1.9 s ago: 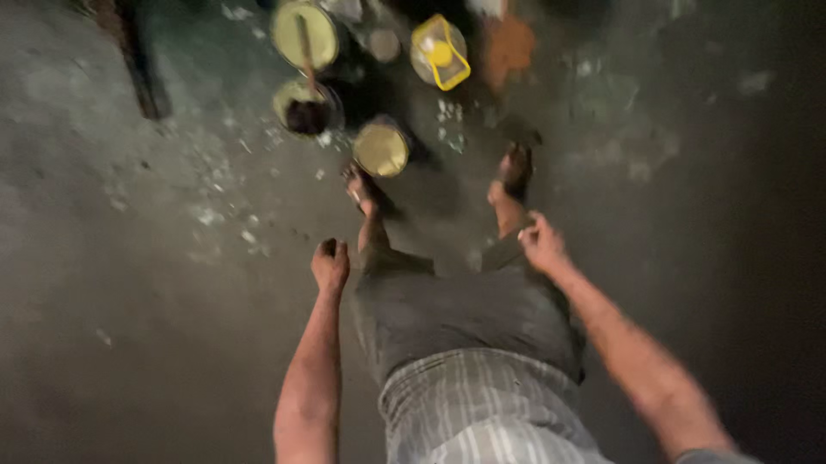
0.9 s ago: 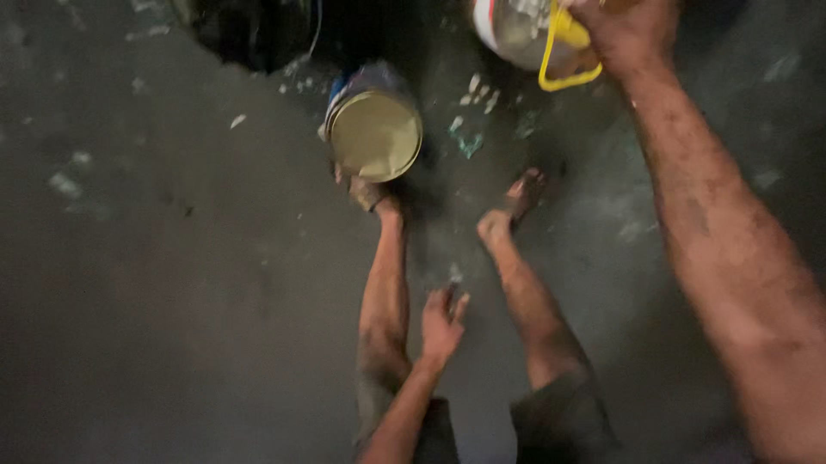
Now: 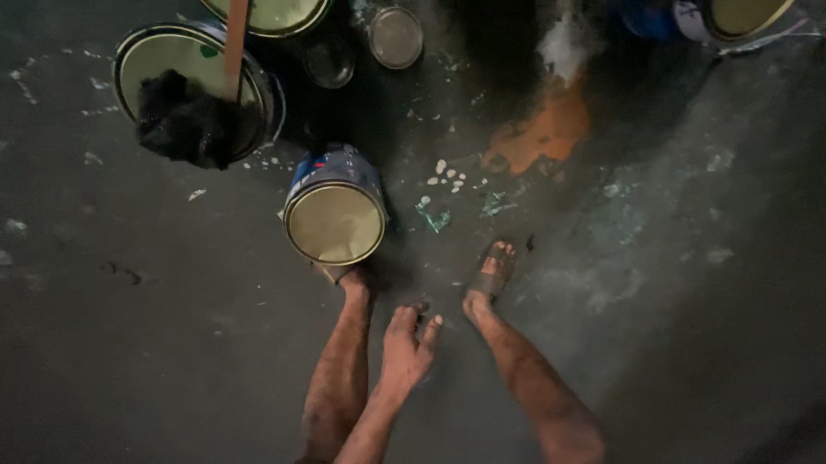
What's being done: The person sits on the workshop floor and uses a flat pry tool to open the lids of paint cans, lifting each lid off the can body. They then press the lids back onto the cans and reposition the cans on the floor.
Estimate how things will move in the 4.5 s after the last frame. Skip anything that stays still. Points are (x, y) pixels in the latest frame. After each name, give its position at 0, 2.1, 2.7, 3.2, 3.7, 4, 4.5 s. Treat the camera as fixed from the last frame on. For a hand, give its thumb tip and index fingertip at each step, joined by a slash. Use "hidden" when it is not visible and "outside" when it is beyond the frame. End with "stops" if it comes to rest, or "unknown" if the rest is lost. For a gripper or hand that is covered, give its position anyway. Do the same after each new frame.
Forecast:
blue and white paint can with gold lid: (707, 18) hidden (575, 58) (467, 109) (469, 124) (487, 122) (487, 122)
black rag: (188, 122) hidden hidden hidden hidden hidden (236, 69)
left hand: (436, 318)/(424, 307) (457, 293)/(440, 269) (481, 296)/(467, 268) (439, 272)/(413, 245) (382, 245)/(339, 227) (355, 175)/(305, 146) (257, 47)/(223, 7)

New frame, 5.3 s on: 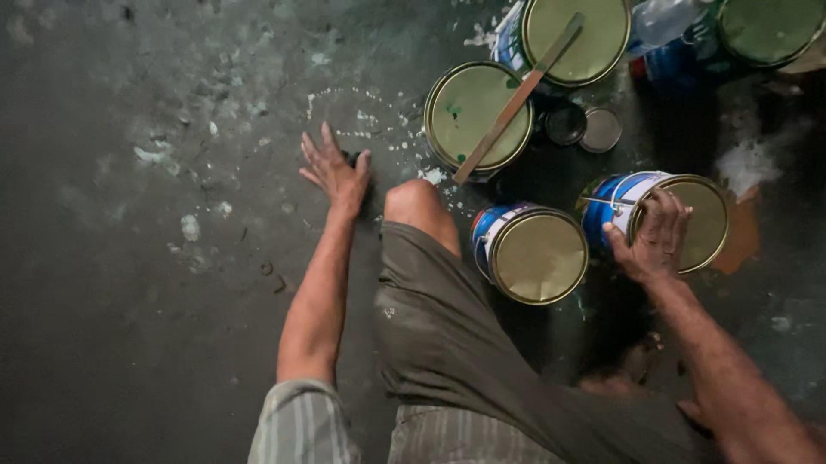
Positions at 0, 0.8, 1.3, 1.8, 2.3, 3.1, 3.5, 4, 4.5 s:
black rag: (352, 168) (401, 162) stops
flat wooden stirring stick: (519, 99) (563, 93) (783, 8) (788, 61) stops
can of green paint: (479, 121) (474, 127) (468, 128) (448, 128) (464, 132) (498, 149) (502, 154) (502, 152) (501, 144)
round metal lid with green paint spots: (479, 116) (496, 124) (488, 120) (468, 123) (478, 125) (493, 136) (495, 143) (500, 143) (504, 135)
left hand: (373, 146)/(329, 114) (458, 92)/(435, 58) (440, 84)/(416, 79) (424, 88)/(393, 93) (404, 70)/(403, 96) (464, 96)/(467, 88) (466, 111)/(465, 109) (466, 100)/(466, 92) (471, 85)/(468, 94)
right hand: (603, 224)/(642, 192) (538, 103)/(549, 90) (760, 10)/outside (539, 138)/(552, 97) (441, 119)/(437, 76) (454, 94)/(467, 83) (459, 82)/(481, 88) (457, 81)/(478, 79) (461, 103)/(476, 72)

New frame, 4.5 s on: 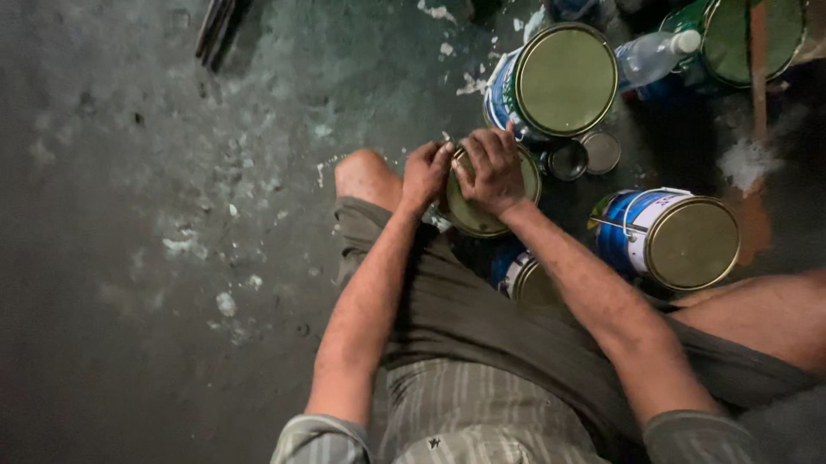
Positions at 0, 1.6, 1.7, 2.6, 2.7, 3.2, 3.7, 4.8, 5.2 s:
flat metal scraper blade: hidden hidden hidden (429, 114) (444, 130) (578, 192) (558, 175) (558, 212) (542, 201)
right hand: (448, 159)/(457, 132) (466, 206)/(474, 163) (465, 203)/(475, 161) (470, 180)/(488, 141) (482, 165)/(511, 128) (579, 206)/(574, 194) (573, 187)/(571, 147) (554, 204)/(559, 202) (534, 190)/(535, 189)

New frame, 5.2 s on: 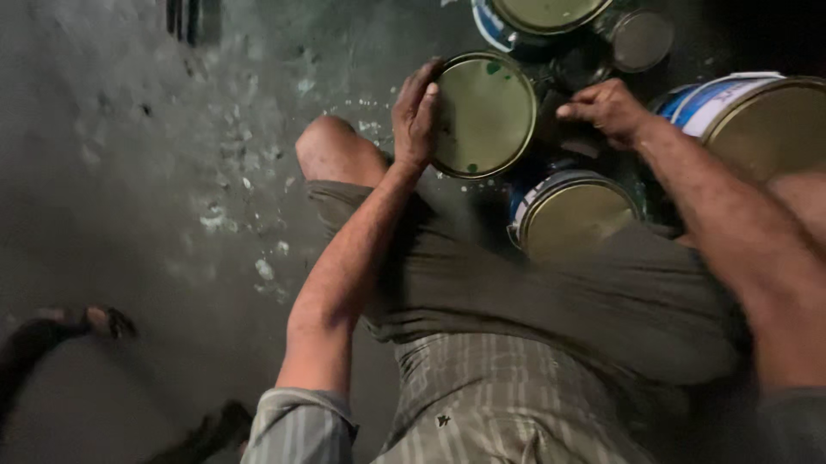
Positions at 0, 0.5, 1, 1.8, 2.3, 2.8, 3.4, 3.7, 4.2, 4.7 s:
can of green paint: (480, 116) (487, 109) (497, 108) (494, 113) (496, 114) (490, 122) stops
round metal lid with green paint spots: (480, 115) (485, 107) (497, 105) (495, 109) (498, 111) (493, 122) (487, 119) (488, 116) (446, 149) (407, 197)
flat metal scraper blade: (563, 122) (572, 130) (608, 122) (590, 101) (595, 111) (574, 129) (562, 126) (556, 144) (512, 193) (542, 200)
left hand: (431, 87)/(435, 62) (440, 71)/(442, 46) (455, 66)/(457, 40) (454, 72)/(457, 46) (457, 78)/(458, 53) (448, 95)/(451, 69) (438, 87)/(442, 65) (434, 83)/(438, 65) (372, 97)/(395, 99) (331, 123)/(359, 154)
right hand: (550, 110)/(556, 108) (552, 174)/(572, 95) (621, 124)/(613, 103) (587, 89)/(611, 71) (593, 97)/(614, 87) (568, 96)/(597, 124) (554, 90)/(580, 121) (547, 117)/(568, 131) (497, 204)/(523, 181) (528, 266)/(538, 259)

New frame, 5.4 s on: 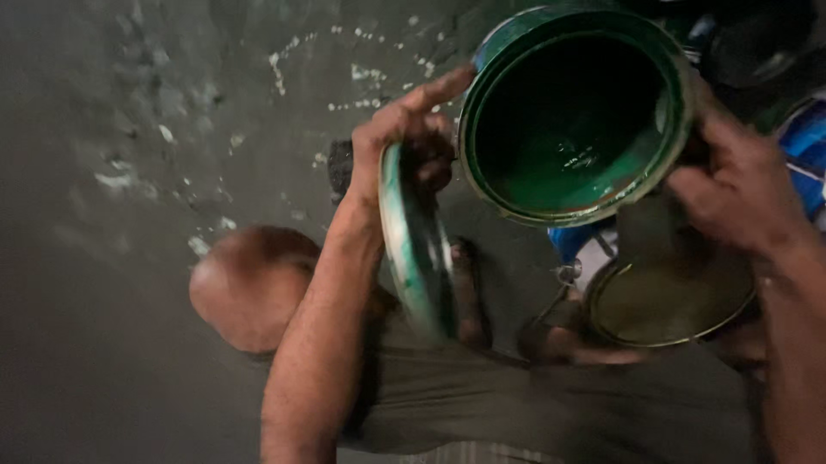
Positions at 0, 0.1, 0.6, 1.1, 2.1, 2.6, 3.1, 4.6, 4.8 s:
can of green paint: (576, 116) (571, 116) (587, 109) (603, 118) stops
round metal lid with green paint spots: (416, 242) (429, 230) (425, 192) (562, 117) (597, 114) (564, 109) (569, 117) (625, 131) (625, 131)
flat metal scraper blade: (649, 229) (656, 233) (686, 217) (668, 194) (618, 180) (801, 46) (815, 33) outside outside
left hand: (417, 114)/(466, 69) (418, 100)/(469, 64) (383, 30)/(471, 46) outside/(488, 26) (581, 105)/(590, 8) (594, 165)/(630, 71) (588, 169)/(634, 72) (559, 16)/outside (507, 28)/outside
right hand: (665, 166)/(666, 107) (673, 170)/(680, 108) (702, 150)/(704, 121) (718, 134)/(719, 94) (601, 124)/(617, 138) outside outside outside outside

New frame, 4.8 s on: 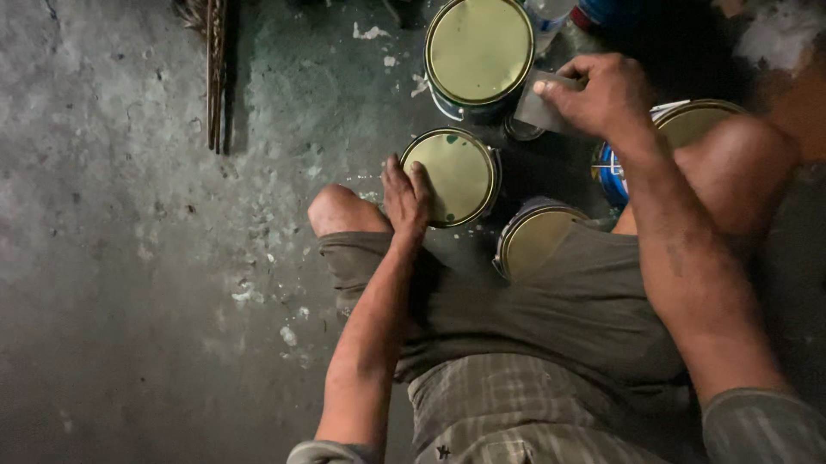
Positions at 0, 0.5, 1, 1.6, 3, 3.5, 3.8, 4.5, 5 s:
can of green paint: (450, 178) (450, 178) (450, 178) (450, 178) (447, 174) (443, 171) (394, 157) (357, 163) (372, 159)
round metal lid with green paint spots: (447, 177) (447, 177) (447, 177) (447, 177) (444, 174) (441, 171) (392, 157) (345, 162) (353, 158)
flat metal scraper blade: (543, 103) (548, 90) (548, 57) (540, 52) (548, 59) (537, 64) (539, 67) outside outside
blue and green paint can with pale gold lid: (479, 55) (479, 55) (475, 46) (378, 16) (286, 75) stops
left hand: (416, 158)/(391, 147) (425, 94)/(389, 86) (431, 33)/(421, 43) outside (403, 150)/(403, 161) (409, 177)/(411, 189) (352, 141)/(355, 135) (311, 155)/(311, 149) (461, 37)/outside
right hand: (542, 93)/(564, 80) (547, 73)/(570, 66) (543, 31)/(564, 24) (535, 23)/(558, 22) (542, 52)/(563, 38) (532, 53)/(554, 38) (523, 47)/(550, 24) outside outside

